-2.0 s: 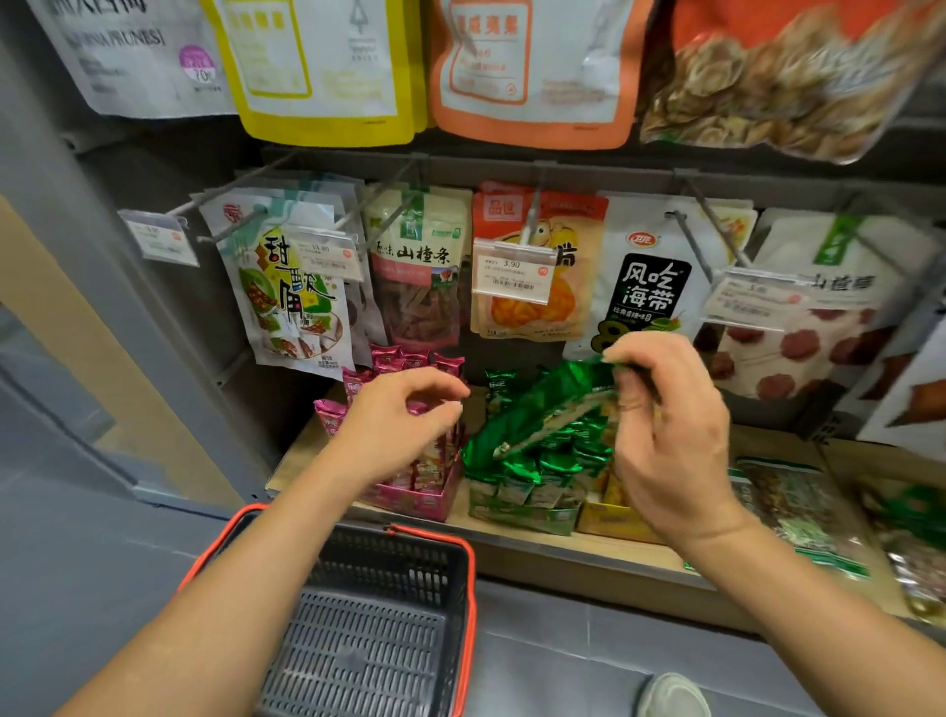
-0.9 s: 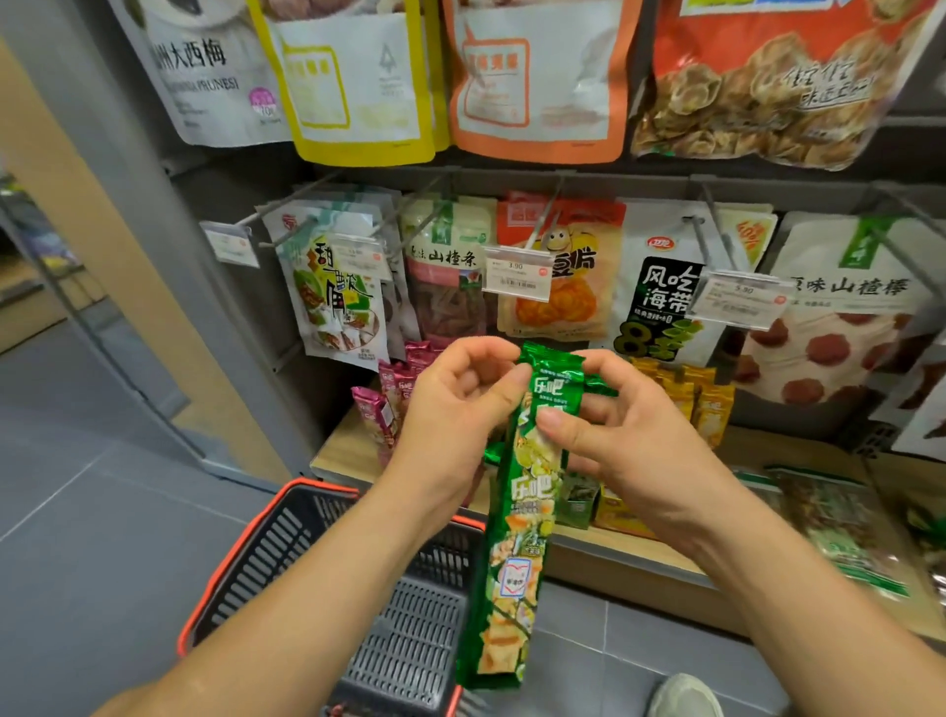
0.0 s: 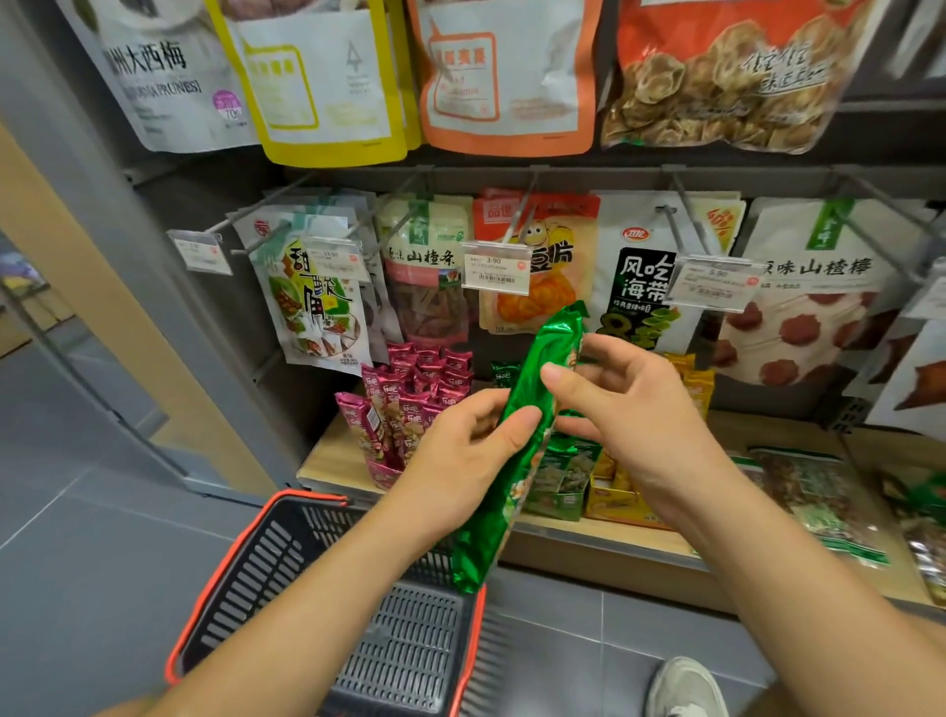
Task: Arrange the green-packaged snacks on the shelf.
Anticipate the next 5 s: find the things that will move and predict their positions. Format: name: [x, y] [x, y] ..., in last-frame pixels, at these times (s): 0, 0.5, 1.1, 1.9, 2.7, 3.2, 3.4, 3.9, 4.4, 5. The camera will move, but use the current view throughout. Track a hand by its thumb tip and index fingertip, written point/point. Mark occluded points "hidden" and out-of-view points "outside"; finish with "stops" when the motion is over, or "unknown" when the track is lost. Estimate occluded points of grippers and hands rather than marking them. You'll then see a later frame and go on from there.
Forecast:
long green foil snack pack: [517, 451] [546, 399] [501, 464] [529, 457] [519, 435] [504, 430] [507, 431] [497, 434] [482, 402] [535, 421]
left hand: [540, 415]/[549, 401] [496, 453]/[509, 443] [471, 465]/[478, 427] [427, 407]/[427, 393] [403, 367]/[411, 349] [387, 351]/[395, 353] [413, 362]/[407, 356] [463, 395]/[405, 329] [443, 405]/[413, 320] [478, 464]/[477, 395]
right hand: [542, 368]/[547, 341] [597, 342]/[638, 295] [524, 454]/[517, 447] [530, 415]/[537, 453] [549, 412]/[523, 415] [530, 449]/[521, 454] [536, 444]/[520, 463] [521, 447]/[508, 458] [525, 466]/[521, 454] [571, 444]/[572, 389]

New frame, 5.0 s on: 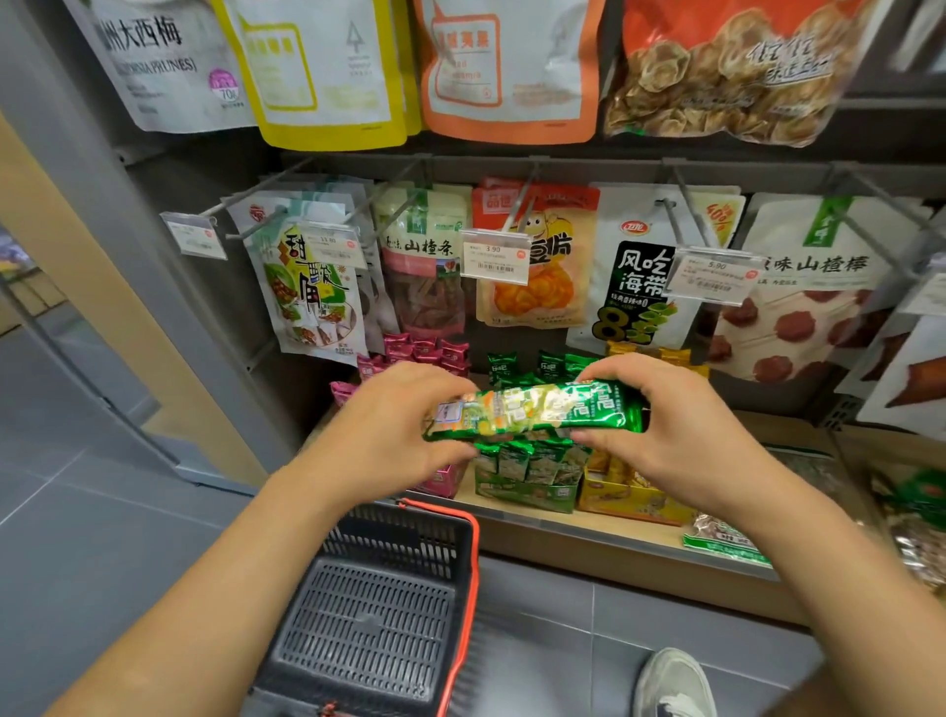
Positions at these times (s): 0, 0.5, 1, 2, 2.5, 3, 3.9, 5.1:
long green foil snack pack: [532, 411] [541, 423] [486, 377] [503, 420] [513, 420] [513, 420] hidden hidden
long green foil snack pack: [503, 367] [503, 367] [503, 367] [503, 367] [503, 367] [486, 364] [468, 476] [543, 417]
left hand: [475, 453]/[474, 384] [540, 470]/[529, 414] [494, 366]/[488, 294] [494, 415]/[503, 398] [487, 433]/[493, 406] [486, 429]/[494, 402] [528, 366]/[541, 392] [495, 449]/[491, 444]
right hand: [568, 434]/[570, 379] [575, 389]/[576, 360] [539, 376]/[533, 337] [515, 432]/[522, 409] [502, 341]/[504, 334] [496, 343]/[494, 341] [545, 374]/[527, 362] [616, 358]/[617, 352]

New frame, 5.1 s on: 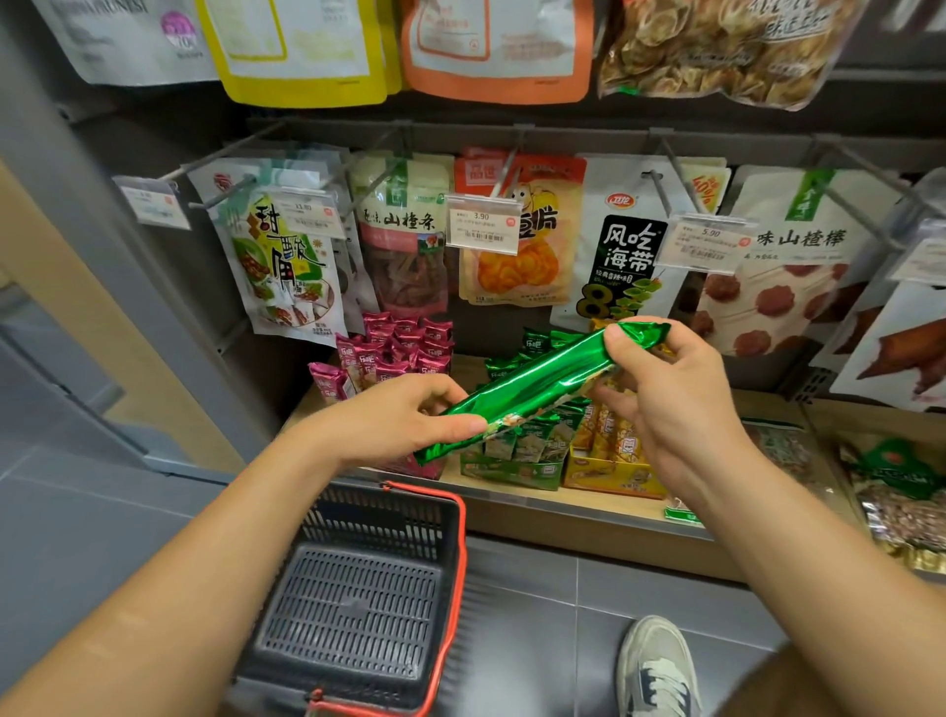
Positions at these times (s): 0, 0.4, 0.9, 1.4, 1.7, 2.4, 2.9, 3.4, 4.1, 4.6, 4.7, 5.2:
long green foil snack pack: [540, 387] [535, 377] [493, 396] [526, 413] [530, 429] [487, 392] [481, 380] [488, 373] [522, 376] [424, 368] [388, 342] [441, 320]
left hand: [487, 425]/[481, 421] [445, 420]/[463, 368] [431, 377]/[453, 362] [443, 353]/[448, 324] [414, 349]/[432, 332] [398, 300]/[407, 299] [490, 365]/[450, 326] [443, 342]/[421, 319] [445, 435]/[439, 399] [450, 355]/[448, 300] [406, 314]/[395, 258] [441, 310]/[438, 268]
right hand: [609, 330]/[608, 324] [620, 329]/[619, 328] [513, 427]/[519, 366] [529, 379]/[520, 427] [525, 381]/[504, 430] [518, 414]/[502, 418] [499, 386]/[519, 419] [534, 413]/[527, 398] [581, 348]/[581, 307] [477, 360]/[468, 305] [500, 356]/[493, 316] [501, 377]/[488, 356]

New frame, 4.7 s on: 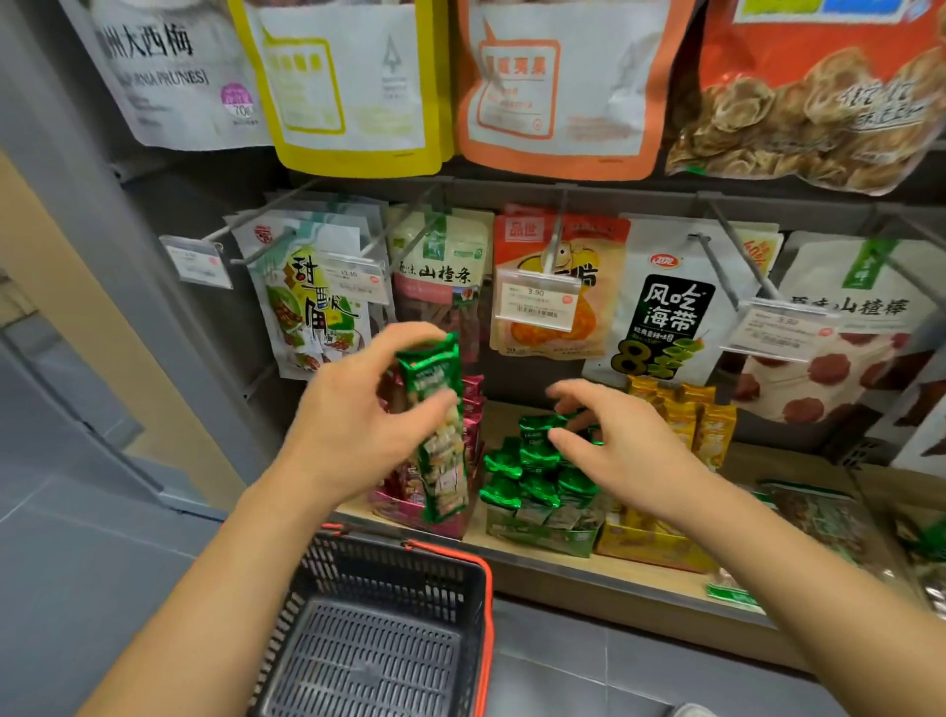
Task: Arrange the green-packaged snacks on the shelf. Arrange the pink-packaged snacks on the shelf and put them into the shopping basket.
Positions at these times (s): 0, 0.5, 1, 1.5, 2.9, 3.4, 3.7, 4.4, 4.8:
long green foil snack pack: [438, 429] [483, 389] [527, 418] [533, 428] hidden hidden hidden hidden hidden
long pink foil snack pack: hidden hidden hidden hidden [405, 454] [401, 440] [379, 440] [422, 543] [469, 459]
left hand: [455, 396]/[446, 336] [481, 377]/[481, 334] [519, 418]/[533, 393] [500, 445]/[522, 409] [280, 346]/[299, 359] [281, 328]/[325, 353] [323, 355]/[332, 357] [445, 482]/[443, 457] [441, 554]/[441, 521]
right hand: [544, 430]/[537, 385] [536, 439]/[522, 414] [546, 435]/[536, 399] [539, 435]/[544, 406] [379, 490]/[388, 472] [397, 488]/[395, 438] [404, 449]/[378, 418] [403, 422]/[390, 437] [496, 367]/[485, 392]

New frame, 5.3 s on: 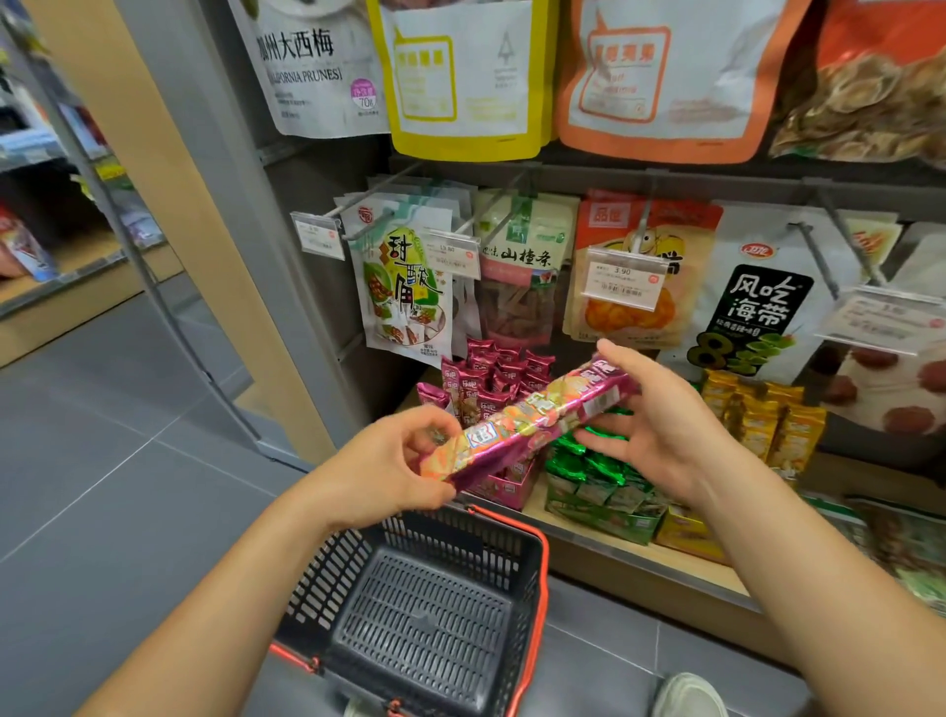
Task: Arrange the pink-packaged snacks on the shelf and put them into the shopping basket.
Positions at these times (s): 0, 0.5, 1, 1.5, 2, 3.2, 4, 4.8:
long pink foil snack pack: [529, 423] [515, 400] [502, 402] [493, 419] [511, 436] [514, 428] [517, 434] hidden
left hand: [455, 493]/[468, 441] [397, 396]/[403, 395] [372, 410]/[390, 407] [430, 459]/[438, 428] [474, 477]/[479, 433] [483, 422]/[525, 393] [503, 431]/[520, 418] [522, 397]/[539, 384]
right hand: [585, 349]/[584, 356] [587, 382]/[580, 358] [581, 386]/[576, 359] [557, 406]/[563, 368] [550, 401]/[524, 384] [577, 375]/[560, 368] [524, 405]/[533, 392] [657, 366]/[639, 333]

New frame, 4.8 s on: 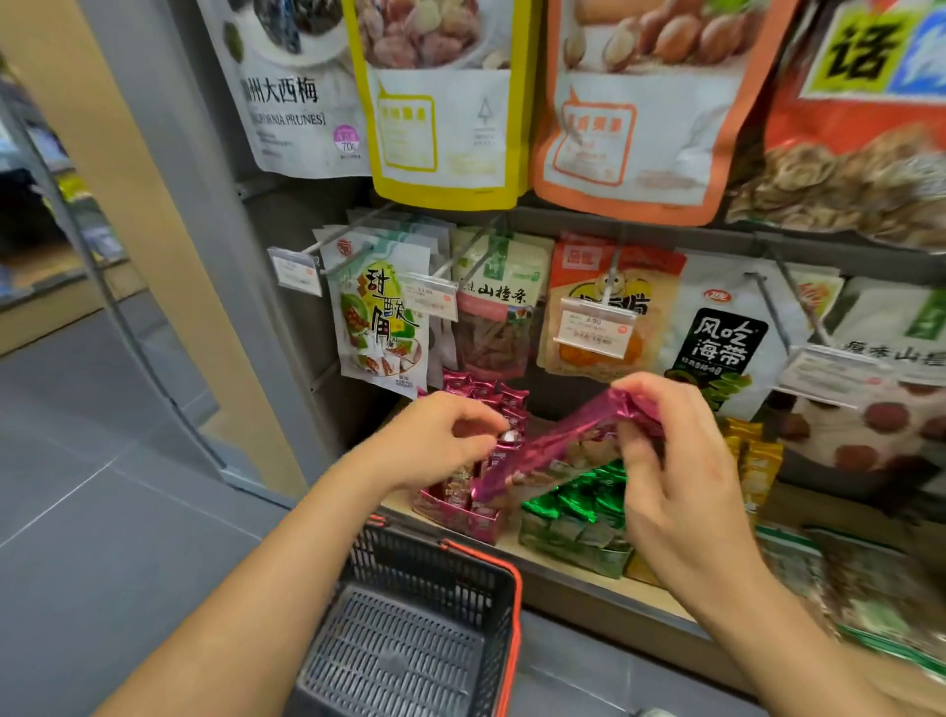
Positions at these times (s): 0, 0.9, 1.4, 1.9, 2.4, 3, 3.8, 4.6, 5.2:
long pink foil snack pack: [565, 449] [573, 497] [569, 484] [501, 612] [536, 546] [539, 540] [532, 514] [481, 466] [467, 437]
left hand: [496, 438]/[513, 424] [543, 569]/[543, 529] [529, 533]/[528, 519] [547, 494]/[549, 466] [496, 440]/[504, 392] [464, 436]/[470, 397] [450, 438]/[456, 432] [371, 386]/[390, 393] [345, 399]/[347, 407]
right hand: [624, 417]/[607, 386] [644, 417]/[643, 399] [636, 412]/[633, 402] [565, 441]/[516, 413] [514, 486]/[479, 477] [503, 510]/[482, 494] [486, 530]/[499, 468] [510, 544]/[513, 457] [582, 452]/[560, 419]

